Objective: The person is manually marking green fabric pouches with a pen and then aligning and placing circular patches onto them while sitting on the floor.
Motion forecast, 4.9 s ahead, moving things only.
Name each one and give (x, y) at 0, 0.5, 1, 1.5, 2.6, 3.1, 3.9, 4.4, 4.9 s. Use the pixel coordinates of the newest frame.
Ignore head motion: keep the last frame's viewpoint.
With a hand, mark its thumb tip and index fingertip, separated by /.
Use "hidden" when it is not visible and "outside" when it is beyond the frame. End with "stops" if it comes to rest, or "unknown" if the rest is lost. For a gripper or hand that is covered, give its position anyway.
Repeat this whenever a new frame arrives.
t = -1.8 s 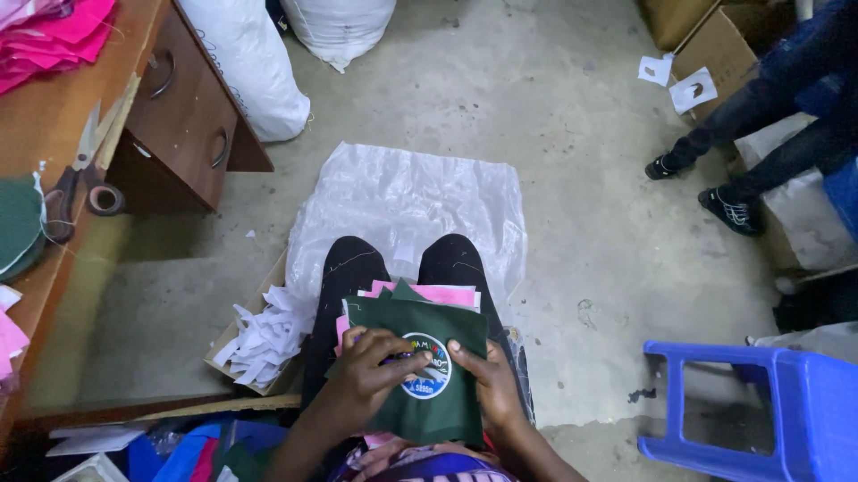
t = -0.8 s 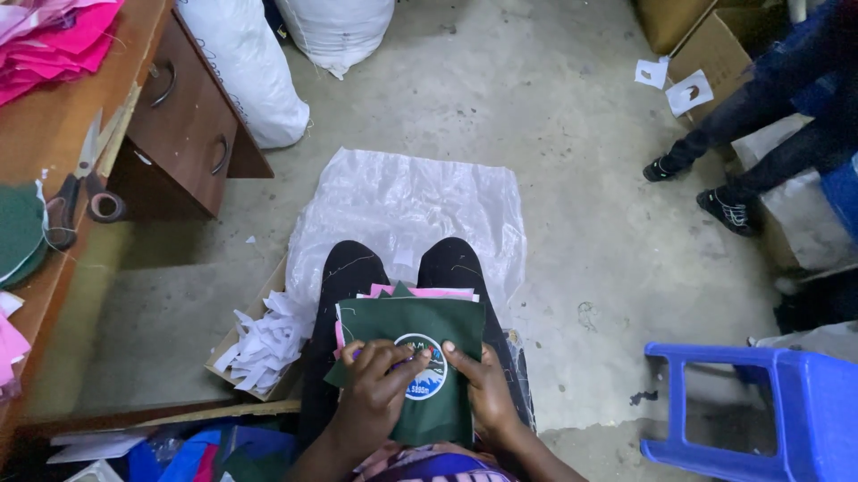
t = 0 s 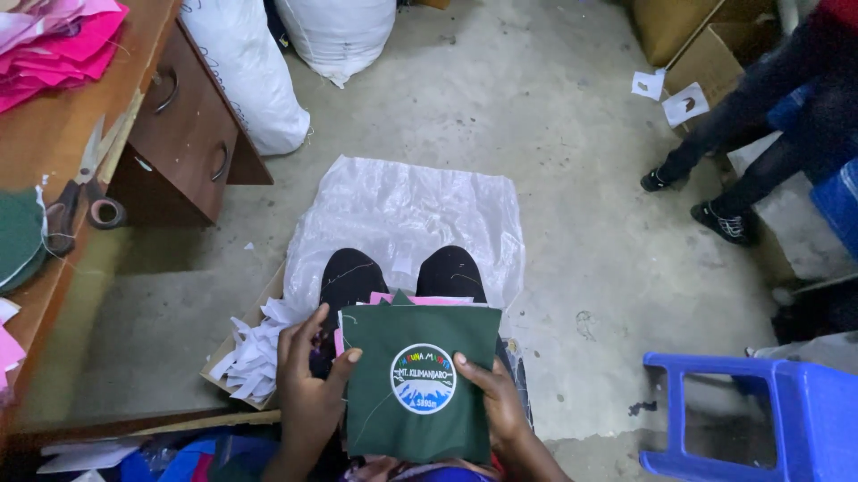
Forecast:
green fabric piece with round Kilimanjaro emblem: (421, 380) (405, 328) (444, 332) (444, 334) (443, 347) (445, 348) (445, 348) (449, 348) (454, 352)
small thread snips: (319, 347) (302, 353) hidden hidden (406, 381) (406, 382) (408, 382) (412, 379) (417, 377)
left hand: (359, 353)/(327, 310) (331, 339)/(338, 327) (324, 382)/(305, 339) (416, 407)/(401, 383) (396, 396)/(408, 356) (400, 394)/(411, 356) (402, 391)/(410, 355) (398, 392)/(409, 357) (408, 392)/(411, 354)
right hand: (462, 362)/(449, 354) (518, 380)/(440, 332) (460, 356)/(457, 338) (460, 361)/(452, 347) (457, 375)/(457, 354) (457, 375)/(460, 347) (455, 379)/(455, 360) (461, 376)/(462, 349) (460, 387)/(447, 371)

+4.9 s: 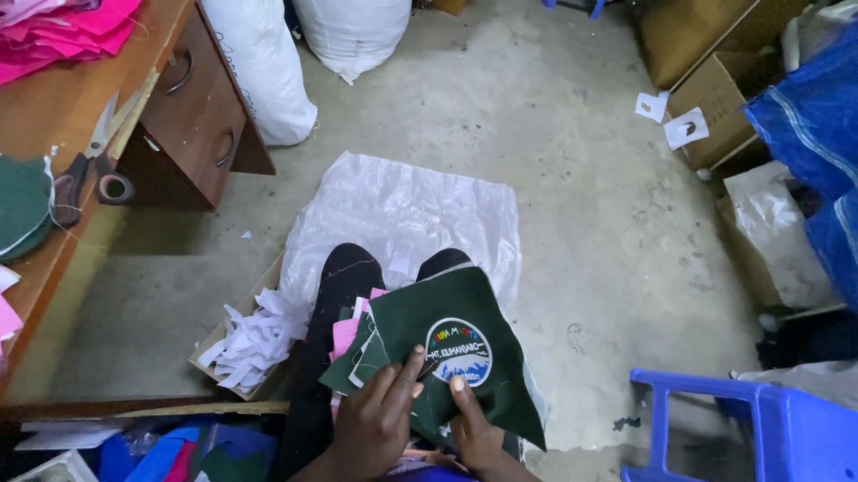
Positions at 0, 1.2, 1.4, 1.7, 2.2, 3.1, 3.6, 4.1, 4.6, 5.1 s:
green fabric piece with round Kilimanjaro emblem: (454, 353) (461, 343) (458, 344) (458, 341) (459, 340) (459, 342) (459, 345) (465, 339) (464, 343) (459, 344)
right hand: (458, 388)/(446, 372) (463, 377)/(461, 358) (462, 374)/(456, 358) (456, 384)/(455, 365) (459, 379)/(457, 361) (456, 388)/(458, 367) (456, 385)/(458, 366) (463, 389)/(469, 366) (473, 382)/(464, 367) (473, 377)/(458, 362)

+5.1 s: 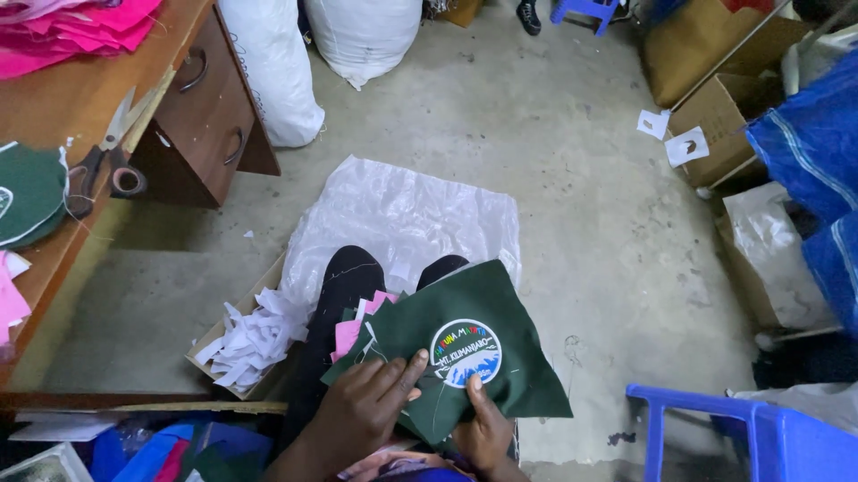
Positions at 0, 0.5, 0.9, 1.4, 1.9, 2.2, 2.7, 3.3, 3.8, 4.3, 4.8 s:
right hand: (476, 385)/(461, 370) (471, 393)/(466, 375) (462, 400)/(468, 379) (476, 387)/(466, 366) (475, 388)/(460, 370) (473, 392)/(462, 374) (476, 385)/(463, 367) (473, 381)/(470, 355) (463, 396)/(469, 374) (460, 393)/(471, 373) (470, 381)/(462, 365)

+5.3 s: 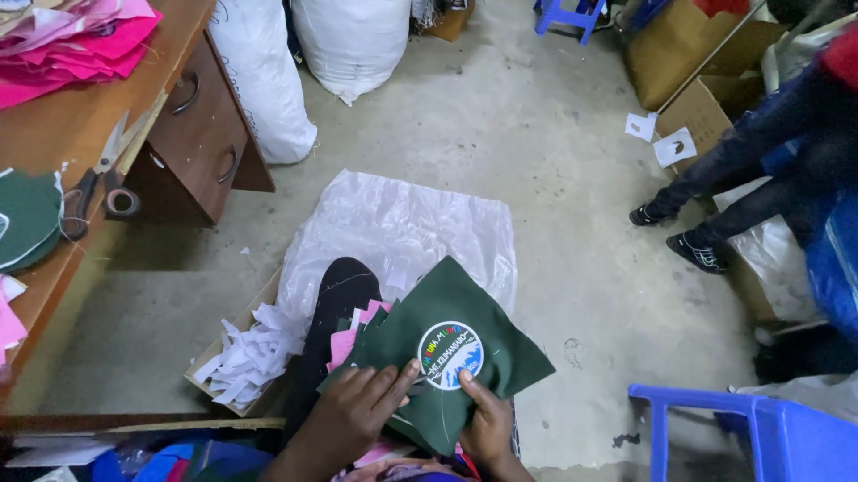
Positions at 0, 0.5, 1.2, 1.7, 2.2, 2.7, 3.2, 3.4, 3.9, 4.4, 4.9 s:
green fabric piece with round Kilimanjaro emblem: (450, 355) (448, 358) (445, 361) (440, 374) (438, 378) (428, 385) (436, 379) stops
small thread snips: (413, 387) (415, 385) (413, 390) (421, 397) (419, 401) (418, 400) (415, 397) (413, 401) (412, 406) (414, 399) hidden
left hand: (401, 395)/(412, 358) (404, 394)/(414, 358) (402, 399)/(413, 368) (415, 406)/(421, 375) (414, 410)/(421, 378) (416, 412)/(422, 379) (407, 403)/(417, 382) (408, 410)/(414, 384) (406, 417)/(415, 388) (409, 407)/(414, 388) (422, 478)/(433, 474)
right hand: (467, 381)/(454, 368) (464, 381)/(462, 350) (462, 389)/(458, 374) (463, 394)/(460, 361) (461, 399)/(455, 368) (452, 404)/(445, 376) (458, 399)/(455, 368) stops

